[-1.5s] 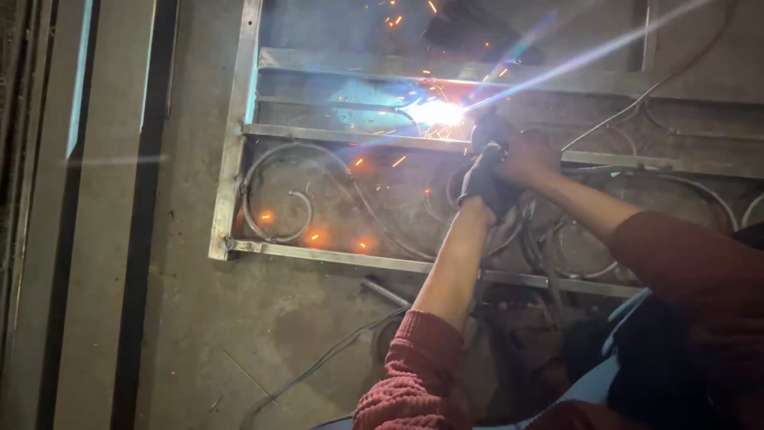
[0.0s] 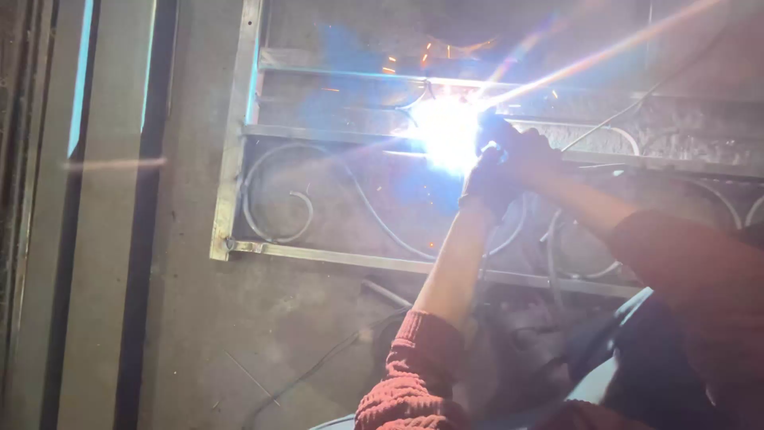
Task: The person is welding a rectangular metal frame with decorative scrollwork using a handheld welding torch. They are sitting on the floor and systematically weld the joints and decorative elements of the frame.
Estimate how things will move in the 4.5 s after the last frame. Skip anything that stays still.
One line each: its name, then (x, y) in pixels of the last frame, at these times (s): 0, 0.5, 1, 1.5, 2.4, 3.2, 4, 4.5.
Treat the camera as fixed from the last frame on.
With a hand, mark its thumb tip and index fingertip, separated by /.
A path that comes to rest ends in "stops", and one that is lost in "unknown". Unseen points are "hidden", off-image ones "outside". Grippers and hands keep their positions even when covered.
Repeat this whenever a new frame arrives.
black welding torch (electrode holder with cable): (492, 128) (490, 131) (511, 121) (491, 119) (477, 124) (473, 128) stops
left hand: (493, 154)/(507, 150) (495, 153)/(513, 150) (501, 133)/(524, 137) (495, 141)/(521, 141) (499, 146)/(520, 146) (497, 141)/(513, 142) (498, 146)/(510, 149) (498, 148)/(506, 152)
right hand: (491, 163)/(492, 125) (495, 161)/(498, 135) (502, 125)/(511, 107) (496, 139)/(503, 109) (480, 143)/(481, 122) (475, 147)/(479, 131) stops

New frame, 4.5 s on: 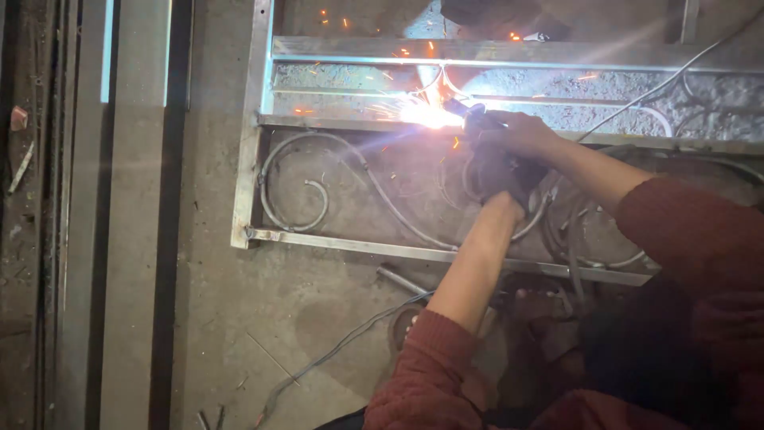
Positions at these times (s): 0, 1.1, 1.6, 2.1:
black welding torch (electrode holder with cable): (475, 118) (468, 123) (505, 99) (639, 193)
left hand: (505, 136)/(514, 137) (509, 140)/(514, 143) (523, 137)/(517, 138) (583, 245)/(593, 263)
right hand: (478, 143)/(485, 117) (474, 147)/(480, 124) (493, 116)/(520, 97) (541, 141)/(550, 142)

